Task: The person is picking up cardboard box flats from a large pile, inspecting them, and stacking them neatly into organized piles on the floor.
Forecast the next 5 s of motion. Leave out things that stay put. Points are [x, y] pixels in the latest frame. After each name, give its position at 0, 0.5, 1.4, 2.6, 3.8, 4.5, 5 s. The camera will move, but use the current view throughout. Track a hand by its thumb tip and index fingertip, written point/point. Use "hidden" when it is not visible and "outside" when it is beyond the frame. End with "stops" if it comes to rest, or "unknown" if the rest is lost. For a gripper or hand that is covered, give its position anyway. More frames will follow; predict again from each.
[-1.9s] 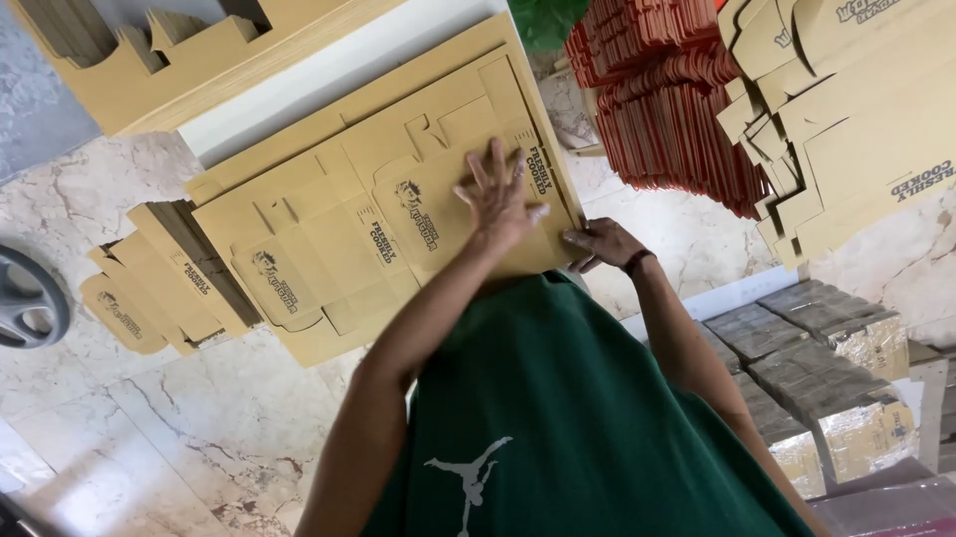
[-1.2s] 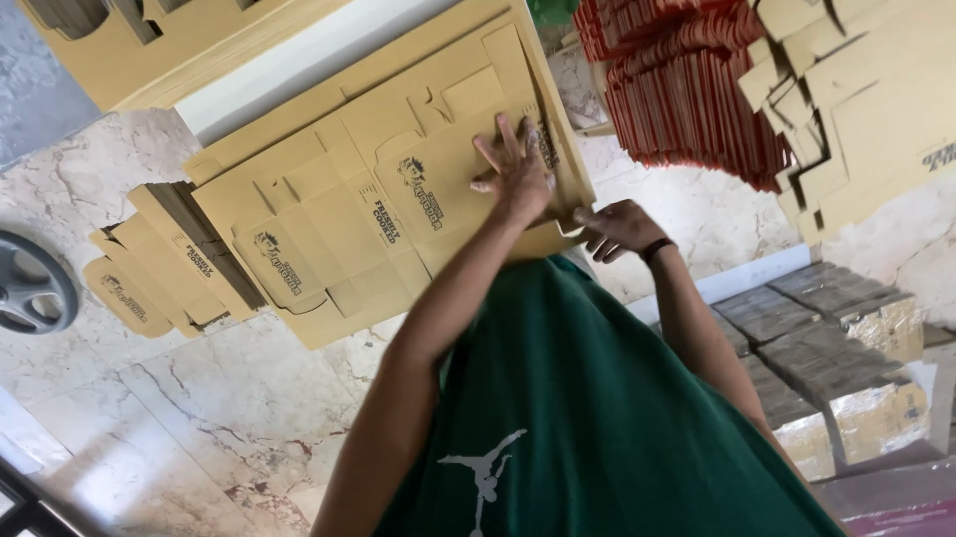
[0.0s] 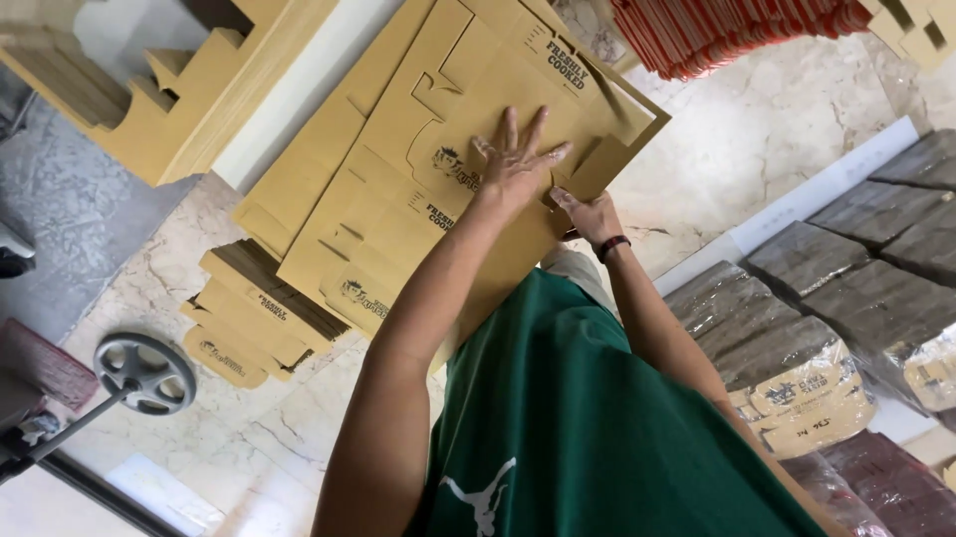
printed cardboard box flats: [508, 119] [504, 116] [501, 117] [504, 112] [528, 119] outside [299, 267]
left hand: [544, 170]/[570, 138] [514, 164]/[547, 130] [499, 187]/[530, 156] [577, 188]/[562, 129] [581, 233]/[566, 217] [601, 164]/[574, 129] [307, 355]/[297, 335]
right hand: [561, 192]/[559, 187] [551, 187]/[561, 196] [529, 216]/[522, 199] [650, 117]/[654, 114] [598, 113]/[602, 108] outside/[180, 508] unknown

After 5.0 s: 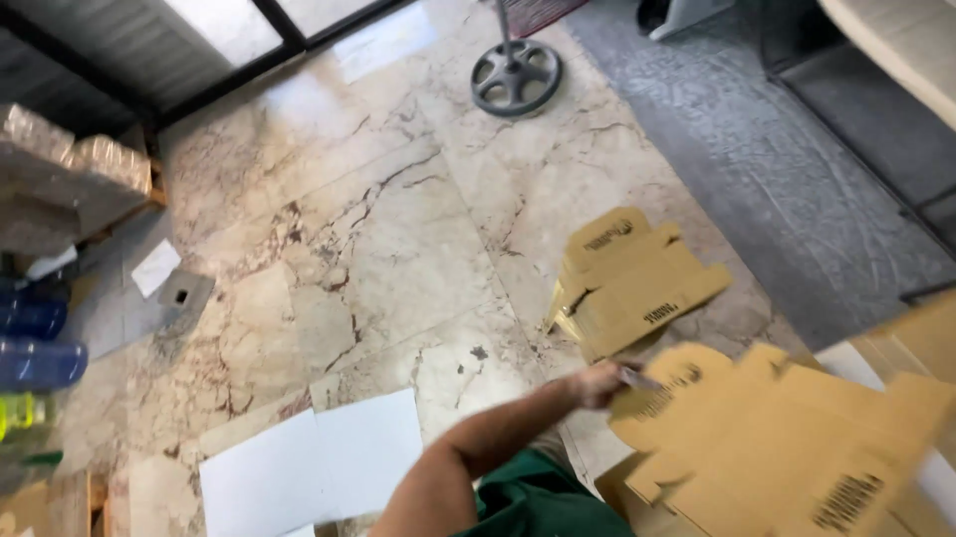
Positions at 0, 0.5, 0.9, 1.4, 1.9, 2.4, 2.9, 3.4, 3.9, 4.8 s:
printed cardboard box flats: [777, 447] [652, 283] [657, 268] [643, 283] [636, 278] stops
printed cardboard box flats: [745, 516] [745, 516] [745, 516] [745, 516] [745, 516] [745, 516] [745, 516] [731, 491] [738, 527] [728, 515]
left hand: [644, 381]/[654, 366] [584, 232]/[594, 226] [618, 204]/[627, 198] [610, 250]/[606, 233] [630, 244]/[622, 203] [704, 294]/[714, 285] [763, 418]/[781, 391] outside outside outside

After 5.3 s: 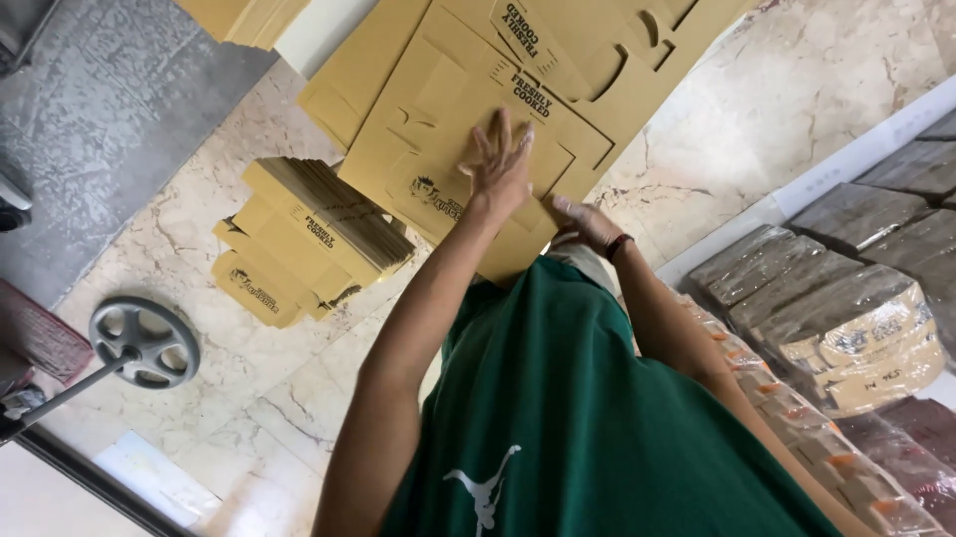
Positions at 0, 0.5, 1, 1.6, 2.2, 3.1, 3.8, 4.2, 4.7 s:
die-cut cardboard offcut frames: [538, 78] [535, 81] [537, 79] [531, 67] [539, 62] [534, 64] [527, 54] [530, 51] [546, 6]
left hand: [526, 188]/[527, 131] [506, 191]/[533, 137] [506, 195]/[523, 148] [501, 203]/[495, 155] [537, 260]/[510, 203] [461, 232]/[427, 257] [454, 237]/[445, 241] [456, 244]/[445, 238] [393, 215]/[391, 214]
right hand: [546, 195]/[547, 213] [539, 226]/[541, 232] [523, 203]/[533, 201] [536, 217]/[538, 196] [572, 222]/[590, 238] outside outside outside outside

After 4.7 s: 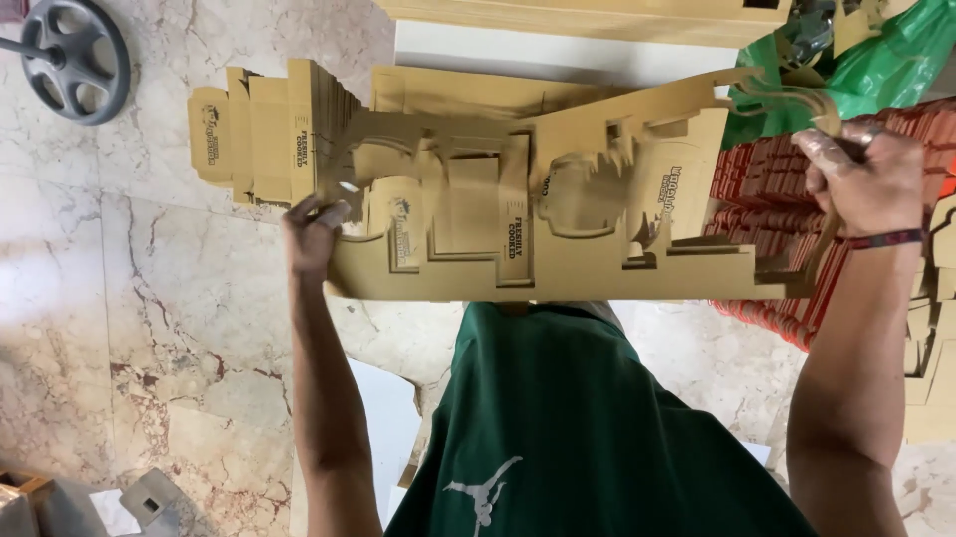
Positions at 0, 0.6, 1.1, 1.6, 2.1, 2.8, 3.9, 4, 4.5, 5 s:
printed cardboard box flats: [456, 224] [456, 224] [456, 224] [456, 224] [456, 224] [456, 224] [468, 215] [463, 217] [494, 240] [328, 190]
die-cut cardboard offcut frames: [541, 201] [577, 171] [566, 216] outside outside outside outside stops
left hand: [347, 208]/[346, 207] [298, 149]/[279, 134] [361, 191]/[361, 171] outside outside [411, 16]/outside [413, 220]/[379, 193] [410, 215]/[375, 192] [406, 247]/[399, 228] [230, 212]/[228, 203]
right hand: [803, 134]/[808, 139] [941, 129]/[911, 126] [842, 158]/[838, 154] outside outside [691, 48]/outside [499, 239]/[524, 209] [506, 232]/[526, 213] [533, 229]/[554, 219] [372, 184]/[385, 163]

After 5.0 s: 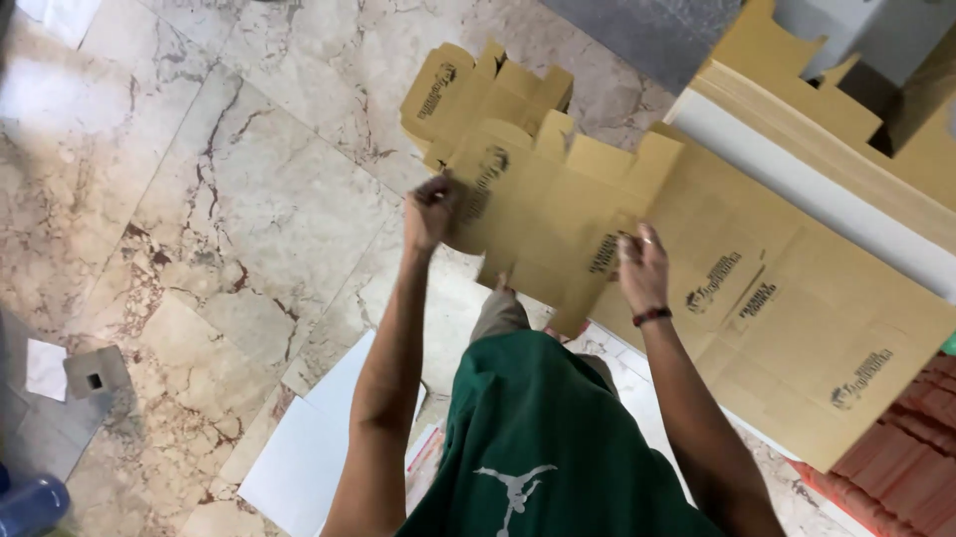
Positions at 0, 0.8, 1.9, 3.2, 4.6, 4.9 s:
printed cardboard box flats: [550, 216] [484, 126] [476, 113] stops
large printed cardboard sheets: [739, 291] [739, 291] [716, 287] [731, 296] stops
left hand: [458, 195]/[462, 186] [414, 112]/[422, 101] [558, 279]/[564, 266] [665, 155]/[686, 130] [653, 148]/[656, 144] [652, 139]/[670, 138]
right hand: [621, 241]/[636, 225] [501, 163]/[506, 174] [822, 444]/[811, 440] [779, 427]/[809, 443] [777, 432]/[818, 453] [782, 429]/[817, 447]

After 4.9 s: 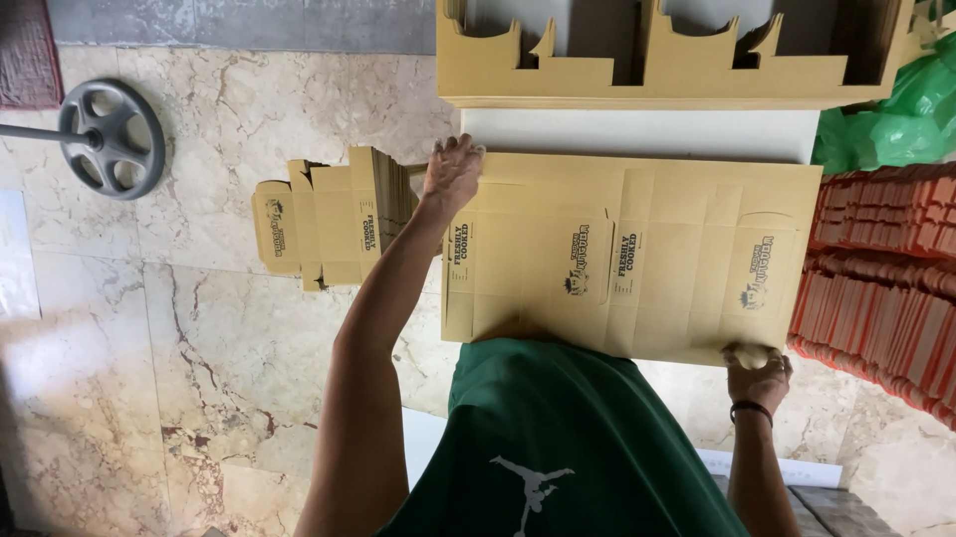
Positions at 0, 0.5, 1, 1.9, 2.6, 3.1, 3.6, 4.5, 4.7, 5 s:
large printed cardboard sheets: [621, 254] [619, 252] [616, 255] [617, 257] [608, 261] [606, 261] [619, 261] [626, 270] [623, 273] [619, 274]
left hand: [460, 169]/[477, 155] [457, 167]/[475, 156] [465, 173]/[471, 164] [458, 187]/[477, 172] [476, 184]/[475, 160] [437, 199]/[441, 189] [417, 284]/[438, 263] [528, 349]/[539, 341] [556, 339]/[552, 325] [545, 338]/[549, 325]
right hand: [725, 350]/[768, 348] [722, 351]/[768, 350] [720, 356]/[767, 352] [721, 357]/[766, 353] [715, 353]/[753, 350] [711, 353]/[743, 349] [724, 355]/[765, 351] [733, 388]/[689, 397] [730, 388]/[681, 379] [807, 363]/[768, 343]

